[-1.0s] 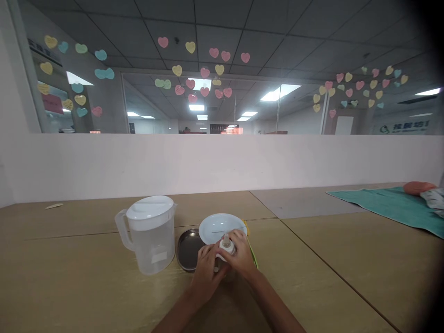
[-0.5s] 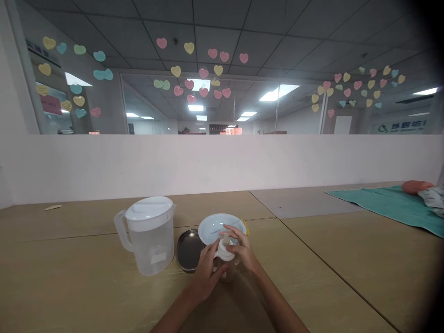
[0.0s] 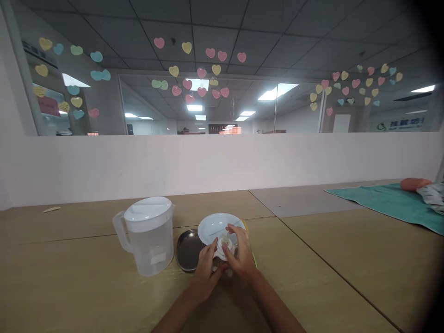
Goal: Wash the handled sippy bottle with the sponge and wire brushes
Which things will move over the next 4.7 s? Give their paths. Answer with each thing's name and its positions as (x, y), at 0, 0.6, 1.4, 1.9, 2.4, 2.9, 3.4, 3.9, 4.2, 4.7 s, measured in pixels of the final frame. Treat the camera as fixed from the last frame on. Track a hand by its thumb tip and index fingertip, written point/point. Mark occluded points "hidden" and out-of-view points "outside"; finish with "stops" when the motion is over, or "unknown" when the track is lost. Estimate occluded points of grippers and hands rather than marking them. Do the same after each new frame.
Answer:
white screw collar ring: (225, 244) (223, 243) (249, 224) (246, 221) (240, 225) (228, 236) (240, 229) (239, 233) stops
clear silicone nipple: (225, 240) (221, 241) (248, 225) (248, 219) (241, 223) hidden hidden hidden hidden hidden
right hand: (228, 244)/(230, 226) (221, 248)/(220, 237) (245, 229)/(255, 222) (248, 221)/(252, 219) (239, 226)/(243, 222) (231, 233)/(230, 228) (235, 228)/(239, 222) (234, 231)/(237, 229) stops

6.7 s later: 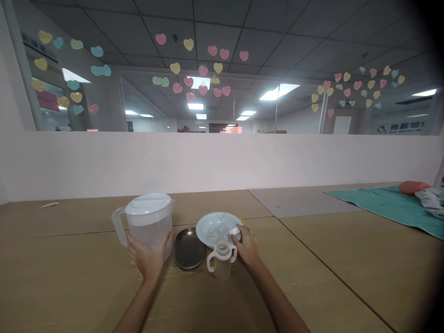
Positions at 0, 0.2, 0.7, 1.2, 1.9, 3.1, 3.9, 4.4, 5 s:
clear plastic pitcher with white lid: (150, 228) (152, 227) (170, 224) (171, 225) (182, 230) (152, 228) stops
yellow sponge brush with green handle: (243, 225) (243, 225) (243, 225) (243, 225) (243, 225) (243, 225) (245, 233) (245, 229) (249, 212)
left hand: (169, 230)/(125, 234) (170, 231)/(131, 229) (182, 237)/(165, 221) (183, 237)/(165, 221) (179, 249)/(169, 231) (165, 233)/(130, 230) (212, 228)/(214, 224) (214, 227)/(216, 227) (222, 214)/(217, 207)
right hand: (233, 235)/(234, 226) (235, 236)/(234, 229) (227, 244)/(224, 244) (227, 244)/(225, 247) (228, 242)/(225, 247) (229, 241)/(226, 247) (244, 236)/(246, 239) (248, 242)/(246, 241) (252, 228)/(250, 220)

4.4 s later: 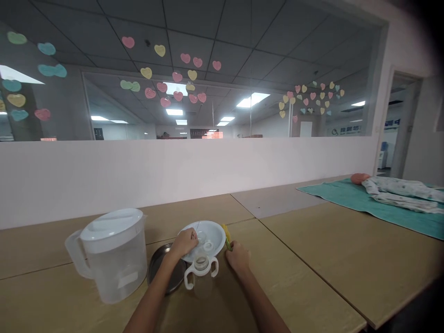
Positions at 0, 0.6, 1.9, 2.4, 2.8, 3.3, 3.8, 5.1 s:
weighted straw with disc top: hidden hidden (190, 226) (176, 238) (169, 250) (161, 264) stops
yellow sponge brush with green handle: (228, 238) (231, 219) (209, 231) (221, 224) (216, 228) (216, 228) (214, 236) (214, 227)
clear dome bottle cap: (203, 238) (203, 238) (203, 238) (203, 238) (203, 238) (200, 240) (200, 240) (198, 225)
left hand: (195, 241)/(197, 240) (203, 225)/(198, 218) (192, 217)/(187, 205) (178, 224)/(172, 203) unknown
right hand: (232, 251)/(230, 250) (234, 236)/(233, 227) (224, 245)/(218, 234) (232, 240)/(229, 230) (229, 241)/(225, 233) (229, 240)/(225, 233) (229, 243)/(228, 244) (233, 239)/(231, 243)

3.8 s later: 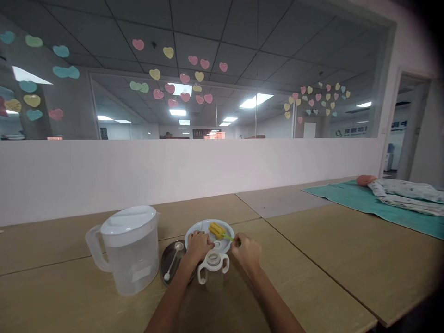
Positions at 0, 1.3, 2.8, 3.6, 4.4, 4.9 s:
yellow sponge brush with green handle: (223, 234) (223, 225) (220, 226) (217, 230) (225, 220) (226, 219)
clear dome bottle cap: (208, 238) (207, 222) (207, 217) (203, 222) (181, 259) (181, 258)
left hand: (212, 243)/(210, 244) (203, 231)/(209, 233) (212, 223)/(212, 211) (200, 209)/(198, 224) (183, 259)/(187, 251) (204, 232)/(207, 230)
right hand: (238, 241)/(236, 242) (241, 237)/(239, 241) (238, 238)/(234, 237) (238, 239)/(235, 240) (243, 234)/(240, 237) (243, 232)/(240, 233)

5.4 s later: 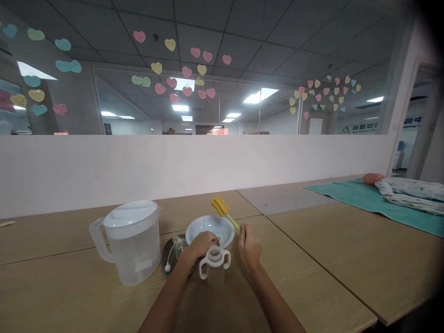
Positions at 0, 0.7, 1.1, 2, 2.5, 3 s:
white screw collar ring: (218, 239) (211, 209) (191, 225) (194, 231) (196, 223) (197, 207)
clear silicone nipple: hidden hidden hidden hidden (209, 236) (205, 210)
left hand: (217, 244)/(216, 250) (211, 216)/(205, 213) (192, 224)/(195, 212) (191, 234)/(198, 233) (215, 238)/(212, 238) (204, 211)/(205, 213)

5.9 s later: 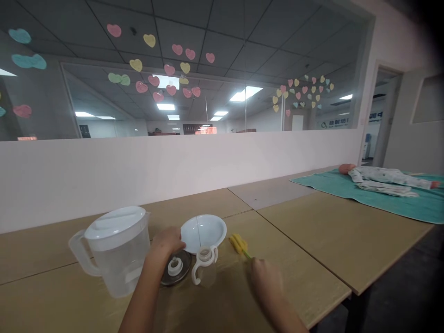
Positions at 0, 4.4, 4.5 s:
yellow sponge brush with green handle: (243, 251) (229, 219) (229, 219)
left hand: (182, 247)/(181, 242) (176, 261)/(177, 257) (176, 260)/(176, 256)
right hand: (259, 267)/(254, 271) (239, 229)/(246, 241) (239, 229)/(246, 241)

